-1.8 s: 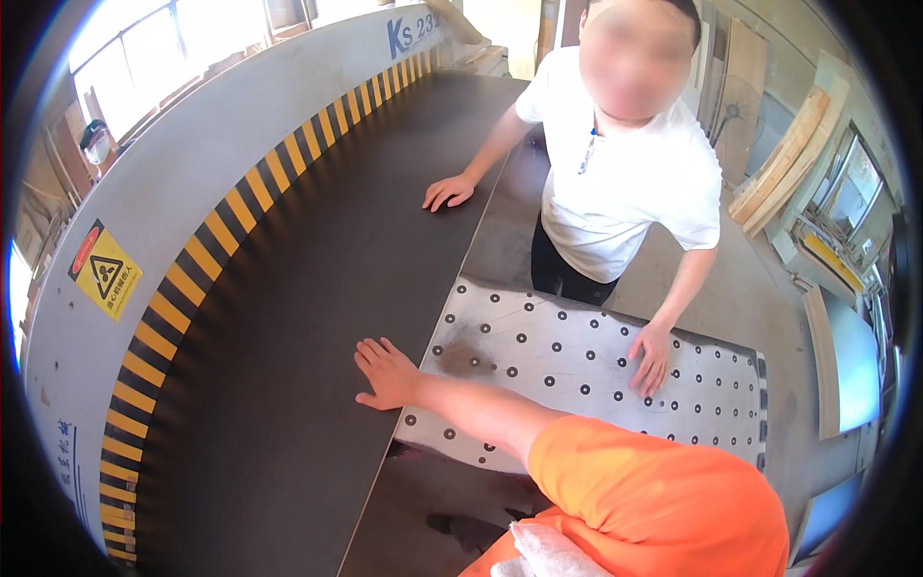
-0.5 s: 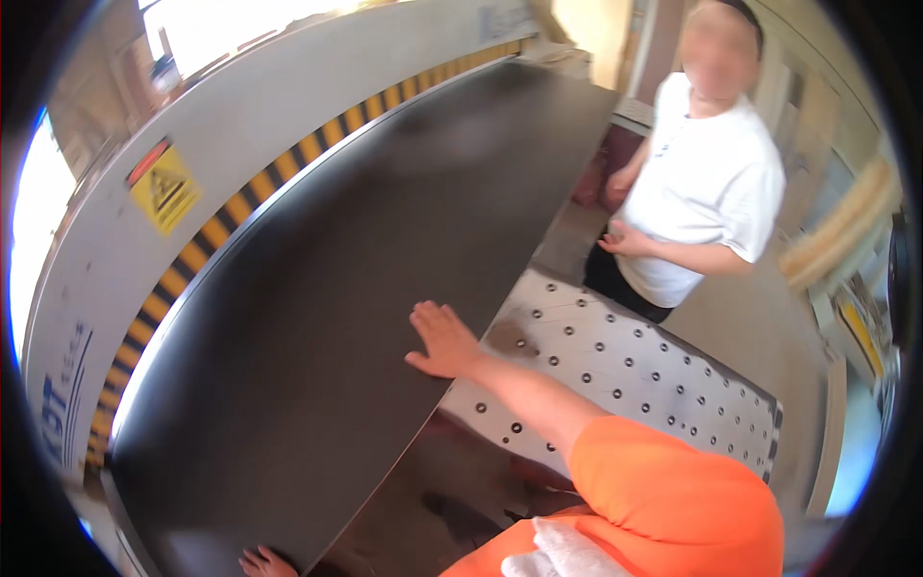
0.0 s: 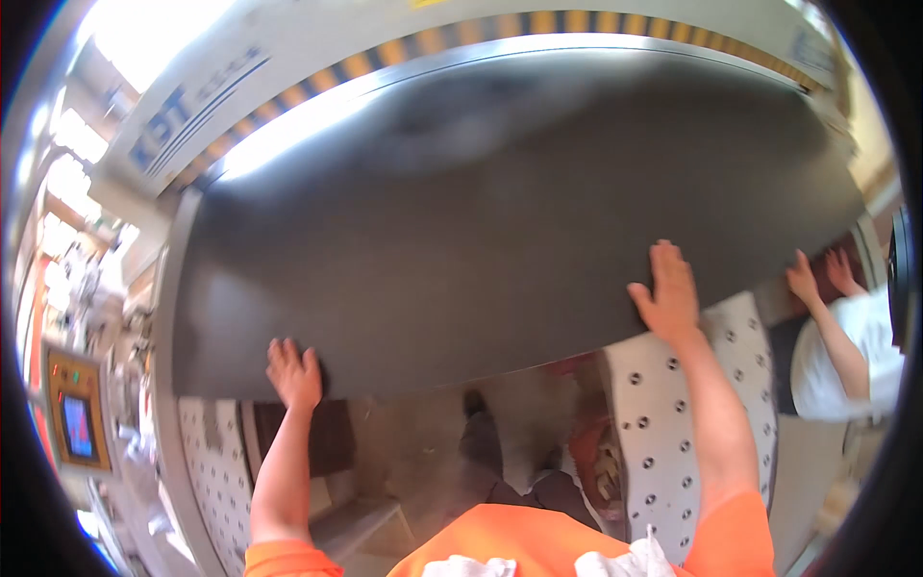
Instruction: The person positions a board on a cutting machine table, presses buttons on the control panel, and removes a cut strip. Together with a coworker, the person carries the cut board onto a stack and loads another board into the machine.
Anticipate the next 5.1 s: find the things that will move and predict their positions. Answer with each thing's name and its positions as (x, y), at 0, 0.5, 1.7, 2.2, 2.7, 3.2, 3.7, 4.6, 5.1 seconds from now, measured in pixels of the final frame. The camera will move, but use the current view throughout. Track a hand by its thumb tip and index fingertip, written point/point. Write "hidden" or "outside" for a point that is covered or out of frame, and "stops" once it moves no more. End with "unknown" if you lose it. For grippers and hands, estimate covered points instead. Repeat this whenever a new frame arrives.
large black board: (483, 216) (428, 231) (394, 113) (393, 92) (396, 89) (367, 95) (363, 69) (305, 102) (188, 154)
left hand: (309, 349)/(289, 338) (304, 293)/(280, 283) (320, 151)/(301, 148) (329, 126)/(320, 125) (325, 126)/(318, 128) (328, 124)/(319, 124) (344, 137)/(304, 149) (348, 128)/(313, 140) (135, 342)/(124, 338)
right hand: (641, 286)/(663, 247) (646, 229)/(656, 201) (563, 78)/(577, 77) (541, 60)/(566, 51) (535, 57)/(551, 49) (534, 54)/(552, 47) (469, 94)/(510, 81) (420, 101)/(461, 94) unknown

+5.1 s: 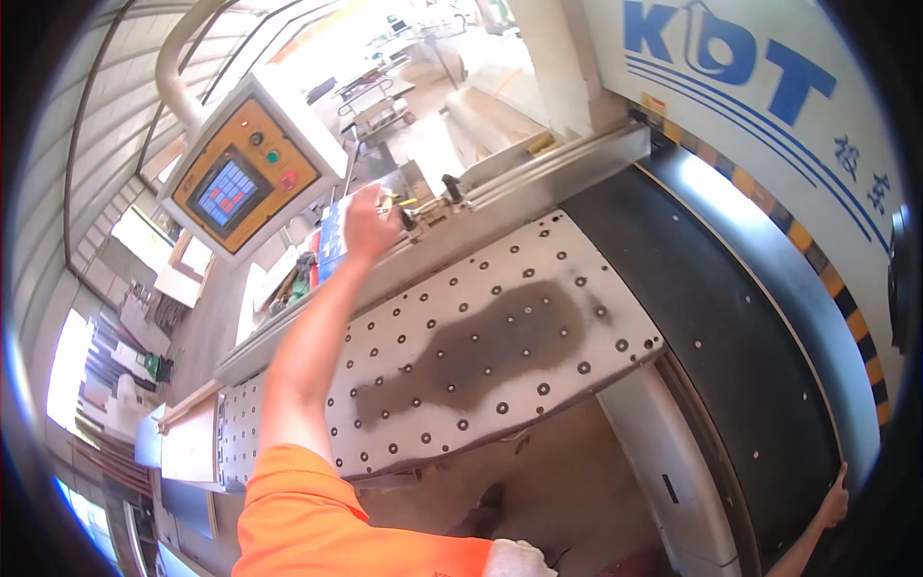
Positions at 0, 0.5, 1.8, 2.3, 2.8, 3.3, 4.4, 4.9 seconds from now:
left hand: (416, 212)/(406, 190) (314, 172)/(299, 156) (606, 400)/(628, 356) (599, 359)/(613, 327) (609, 382)/(610, 348) (420, 453)/(428, 428) (335, 472)/(338, 447) unknown

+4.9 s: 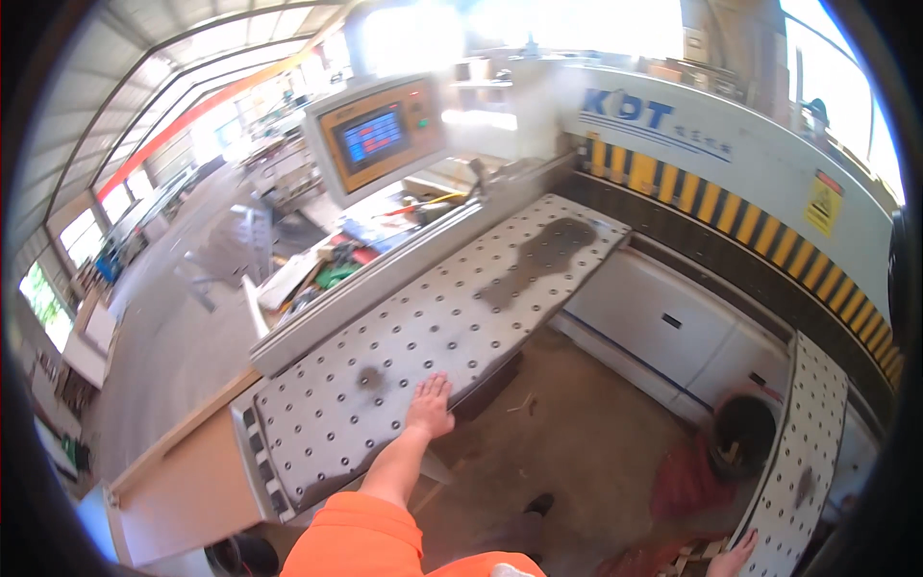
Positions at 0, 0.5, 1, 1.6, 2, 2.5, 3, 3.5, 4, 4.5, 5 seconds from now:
right hand: (727, 544)/(752, 528) (720, 551)/(747, 528) (722, 552)/(746, 528) (722, 551)/(747, 527) (722, 551)/(747, 527) (722, 551)/(747, 527) (719, 551)/(747, 528) (718, 554)/(744, 530) (718, 541)/(749, 522) (722, 402)/(736, 378) (714, 268)/(719, 248)

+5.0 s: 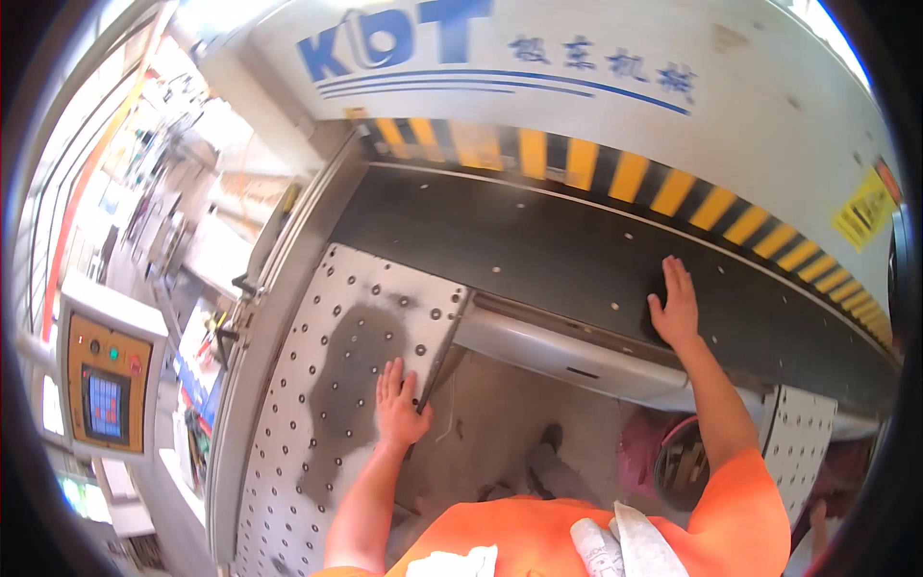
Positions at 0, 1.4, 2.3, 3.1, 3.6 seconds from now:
long narrow black strip: (620, 206) (536, 445) (360, 524) hidden hidden
left hand: (425, 404)/(414, 373) (493, 491)/(503, 485) (257, 561)/(253, 548) outside outside
right hand: (658, 301)/(668, 263) (704, 500)/(730, 484) (338, 546)/(341, 541) outside outside

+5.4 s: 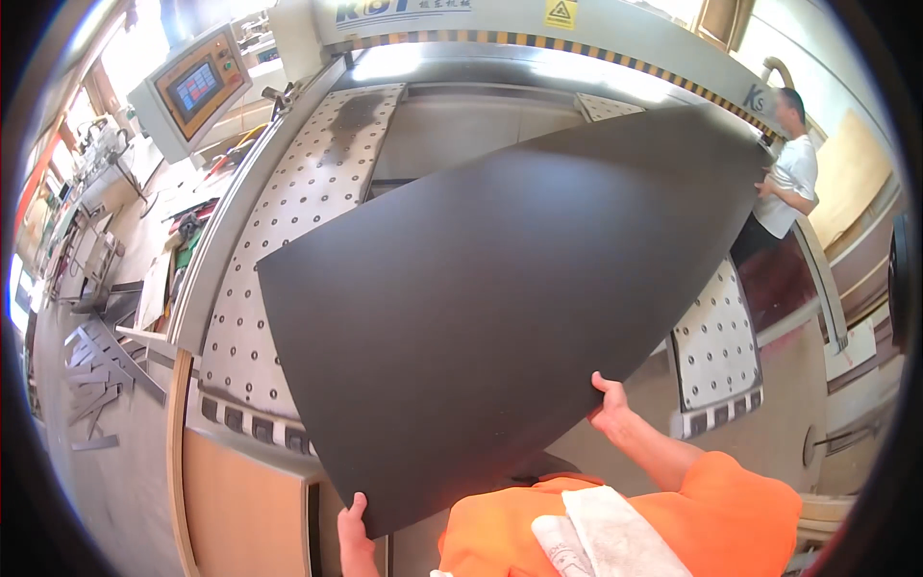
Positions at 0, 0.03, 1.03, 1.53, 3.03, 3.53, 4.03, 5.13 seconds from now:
large black board: (512, 288) (516, 293) (446, 543) outside outside (347, 539) (348, 523) outside
left hand: (357, 496)/(361, 490) (356, 502)/(360, 497) outside unknown
right hand: (598, 371)/(583, 371) (598, 379)/(582, 379) (638, 527)/(616, 523) outside outside (475, 555)/(463, 548) (485, 543)/(476, 533) outside/(447, 574)

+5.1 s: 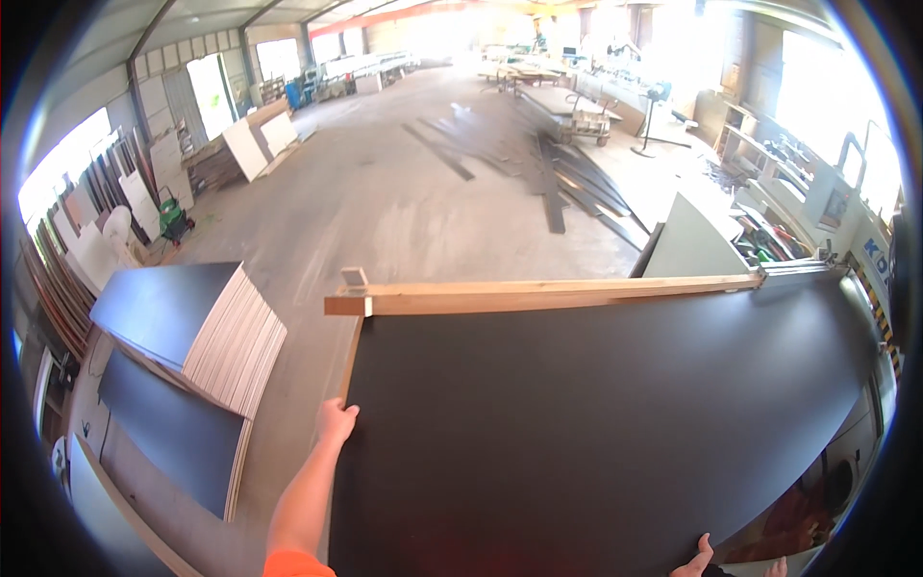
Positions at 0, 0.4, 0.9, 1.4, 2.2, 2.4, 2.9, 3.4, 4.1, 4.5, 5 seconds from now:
large black board: (598, 426) (667, 422) (753, 404) (763, 385) (821, 366) (794, 373) (791, 378) (811, 362) stops
left hand: (354, 407)/(342, 414) (340, 404)/(320, 408) (467, 409)/(451, 379) (630, 405)/(602, 383) (614, 406)/(591, 384) unknown
right hand: (714, 529)/(696, 526) (756, 498)/(741, 493) (750, 499)/(740, 498) (804, 452)/(793, 451) (798, 454)/(788, 455) stops

